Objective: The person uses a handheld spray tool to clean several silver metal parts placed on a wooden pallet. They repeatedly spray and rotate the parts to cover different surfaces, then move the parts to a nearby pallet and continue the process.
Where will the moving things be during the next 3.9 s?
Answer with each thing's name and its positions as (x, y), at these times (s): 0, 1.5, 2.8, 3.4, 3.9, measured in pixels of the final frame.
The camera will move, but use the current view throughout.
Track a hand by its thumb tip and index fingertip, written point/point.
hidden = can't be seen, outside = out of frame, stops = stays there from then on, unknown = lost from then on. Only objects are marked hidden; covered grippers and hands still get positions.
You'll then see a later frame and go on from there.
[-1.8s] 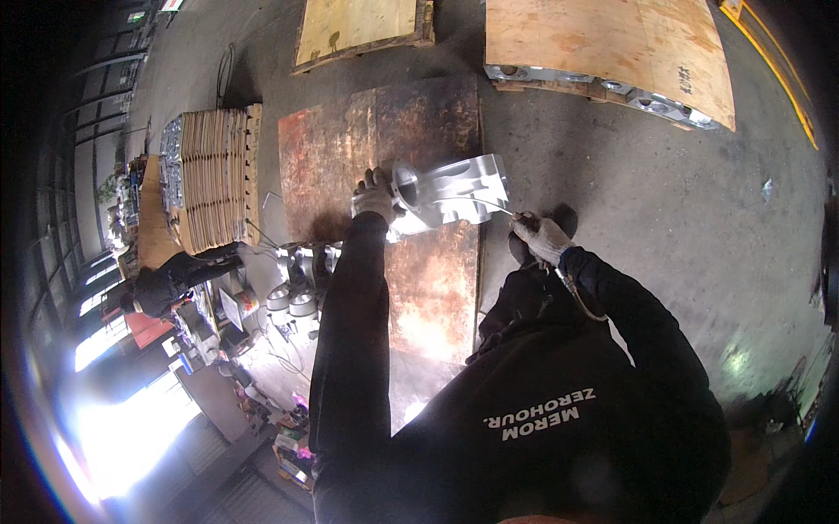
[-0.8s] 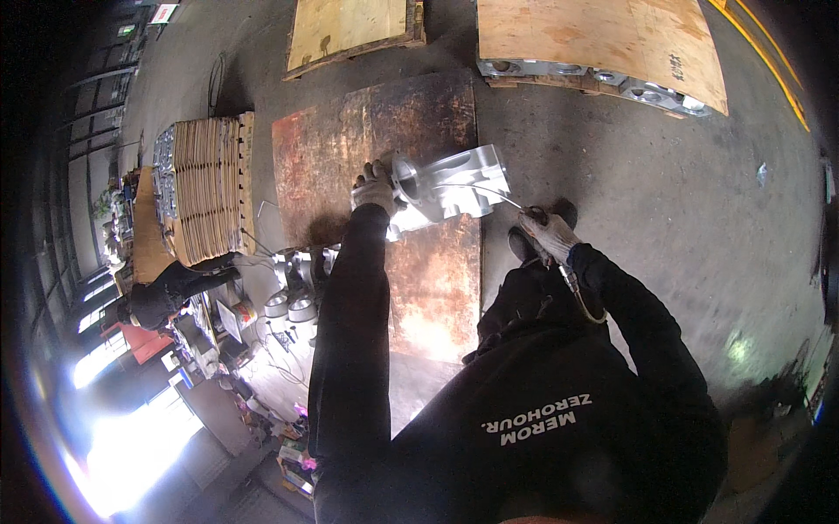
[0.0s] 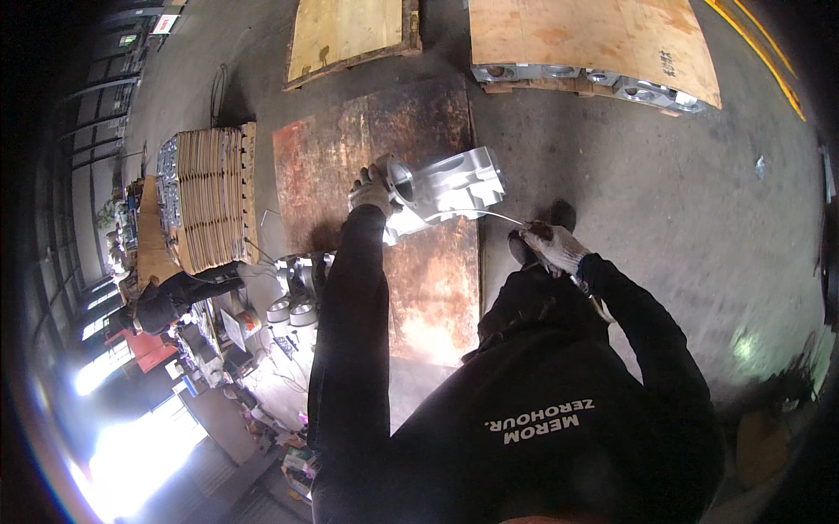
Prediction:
air spray gun with long curved nozzle: (527, 227) (504, 198) (496, 167) (511, 187) (501, 184)
right hand: (528, 231)/(531, 246) (501, 212)/(500, 212) (493, 171)/(503, 190) (507, 192)/(511, 200) (495, 191)/(507, 209)

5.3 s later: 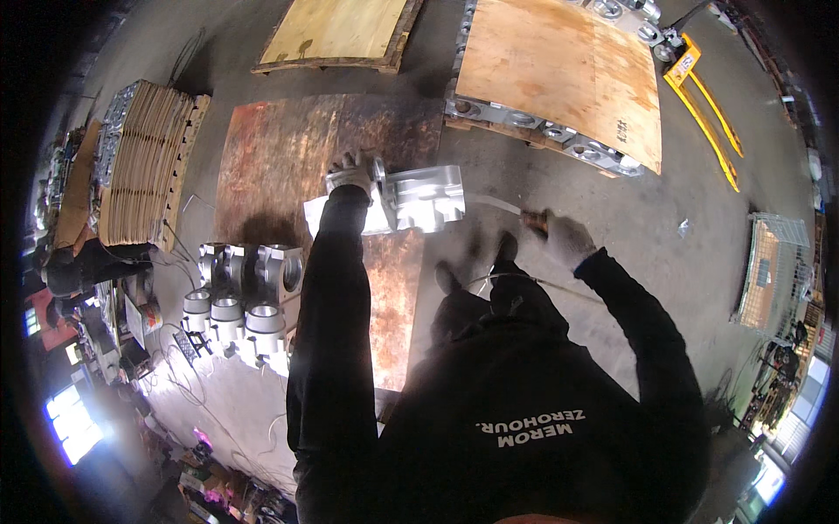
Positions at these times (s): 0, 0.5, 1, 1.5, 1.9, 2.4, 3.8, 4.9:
silver metal housing casting: (397, 202) (416, 186) (423, 190) (416, 192) (414, 196) (411, 197) (406, 197) (404, 201)
air spray gun with long curved nozzle: (527, 215) (513, 216) (522, 222) (547, 215) (535, 216) (531, 222) (531, 210) (540, 227)
left hand: (371, 205)/(356, 147) (370, 213)/(342, 159) (373, 203)/(342, 163) (369, 203)/(335, 164) (371, 204)/(331, 178) (359, 211)/(331, 168) (349, 215)/(327, 173) (329, 173)/(318, 191)
right hand: (534, 231)/(545, 223) (523, 222)/(522, 215) (529, 222)/(526, 217) (549, 220)/(552, 239) (534, 222)/(537, 236) (527, 221)/(527, 239) (531, 218)/(530, 217) (543, 234)/(544, 233)

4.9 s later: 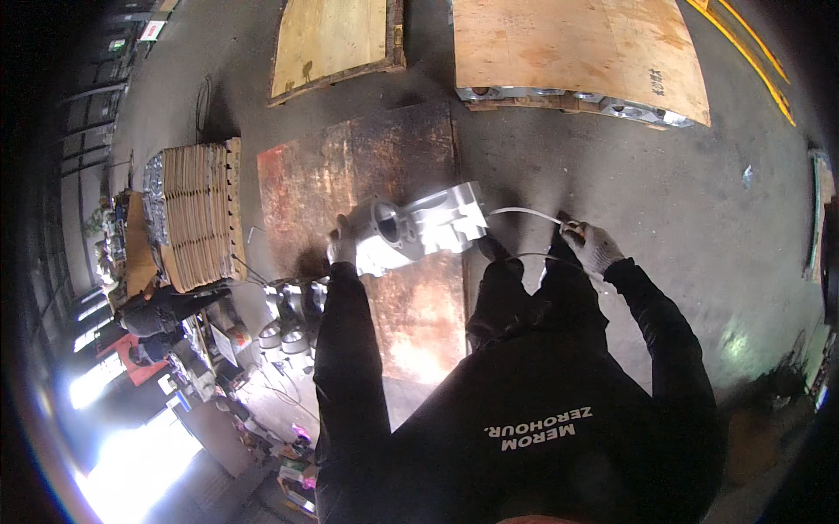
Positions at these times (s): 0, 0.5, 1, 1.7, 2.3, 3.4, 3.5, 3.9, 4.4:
silver metal housing casting: (418, 229) (418, 215) (397, 236) (398, 229) (387, 260) (399, 267) stops
air spray gun with long curved nozzle: (566, 227) (586, 253) (411, 196) (338, 198) (395, 279) (489, 321) (480, 301) (530, 346) (521, 361)
left hand: (345, 215)/(345, 228) (377, 181)/(374, 189) (344, 249)/(346, 250) (480, 251)/(462, 249) (457, 291)/(451, 284) (463, 380)/(463, 376) (464, 381)/(460, 376) (461, 394)/(450, 383) (432, 392)/(426, 383)
right hand: (570, 235)/(573, 231) (585, 262)/(585, 252) (416, 210)/(426, 182) (351, 207)/(348, 188) (398, 286)/(393, 257) (497, 328)/(503, 302) (508, 335)/(519, 312) (527, 349)/(537, 339) (521, 364)/(526, 372)

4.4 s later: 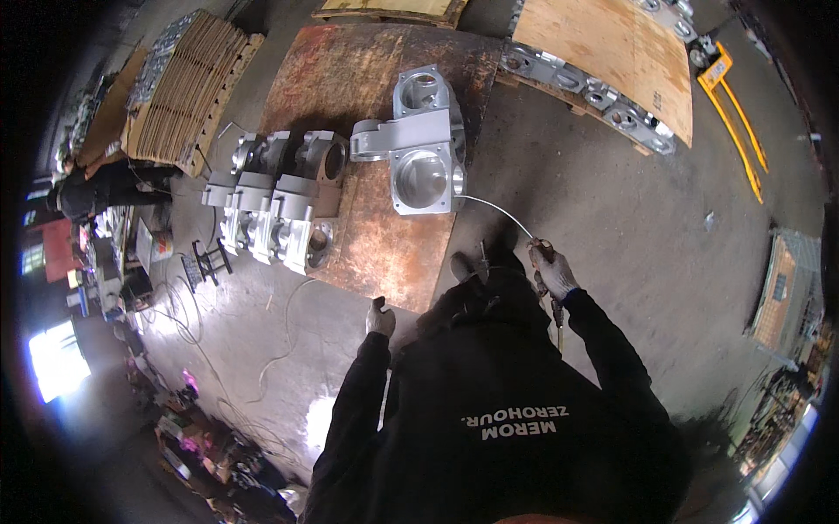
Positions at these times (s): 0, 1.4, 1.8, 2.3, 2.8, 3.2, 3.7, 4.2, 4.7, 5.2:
air spray gun with long curved nozzle: (536, 244) (531, 248) (518, 241) (533, 235) (527, 236) (522, 232) (528, 213) (535, 204) (530, 207) (544, 194)
left hand: (389, 309)/(382, 299) (384, 287)/(380, 277) (385, 297)/(383, 286) (381, 289)/(379, 281) (380, 316)/(376, 307) (390, 297)/(386, 285) (378, 316)/(373, 303) (386, 299)/(386, 294) (411, 293)/(406, 282) (417, 286)/(410, 276)
right hand: (536, 246)/(537, 262) (523, 248)/(524, 266) (517, 246)/(514, 255) (527, 240)/(526, 242) (521, 237)/(518, 253) (517, 230)/(517, 248) (522, 214)/(521, 230) (529, 212)/(527, 223) (528, 207)/(524, 213) (538, 193)/(534, 209)

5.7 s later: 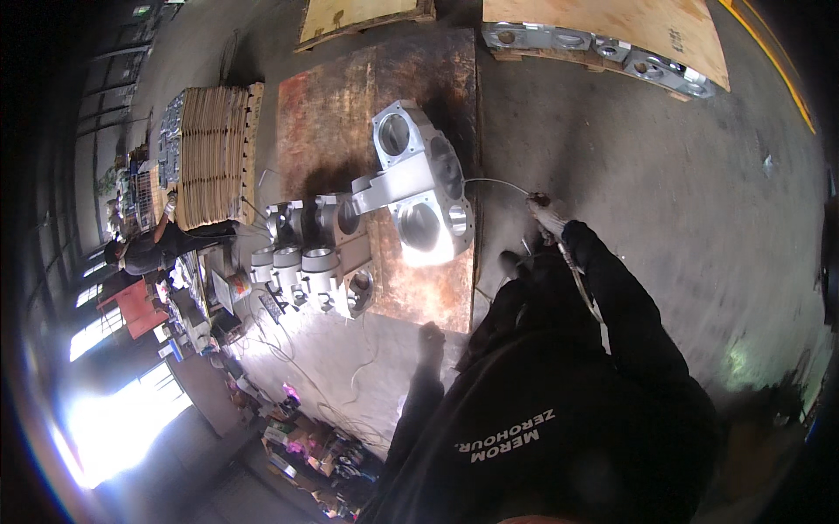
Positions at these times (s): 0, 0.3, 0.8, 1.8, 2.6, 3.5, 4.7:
air spray gun with long curved nozzle: (534, 198) (538, 193) (517, 169) (514, 157) (488, 172) (519, 155) (515, 154)
left hand: (440, 330)/(435, 322) (451, 331)/(444, 322) (451, 332)/(443, 324) (423, 311)/(419, 303) (423, 304)/(417, 295) (426, 284)/(423, 277) (448, 295)/(441, 288)
right hand: (526, 202)/(528, 208) (532, 193)/(536, 199) (507, 171)/(516, 186) (502, 159)/(514, 173) (483, 165)/(489, 179) (514, 160)/(518, 171) (508, 156)/(509, 164)

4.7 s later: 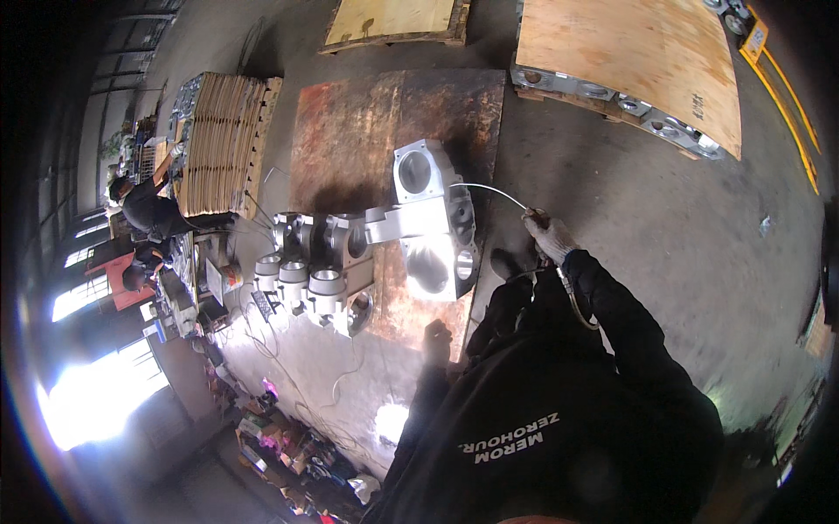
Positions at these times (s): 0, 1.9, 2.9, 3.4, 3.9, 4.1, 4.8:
air spray gun with long curved nozzle: (532, 214) (540, 270) (540, 278) (534, 276) (531, 286) stops
left hand: (447, 329)/(441, 321) (442, 342)/(440, 337) (446, 344)/(444, 338) (437, 338)/(434, 332) (432, 352)/(431, 348) stops
right hand: (526, 216)/(525, 221) (536, 272)/(538, 284) (533, 282)/(536, 292) (525, 282)/(527, 284) (527, 289)/(530, 301) stops

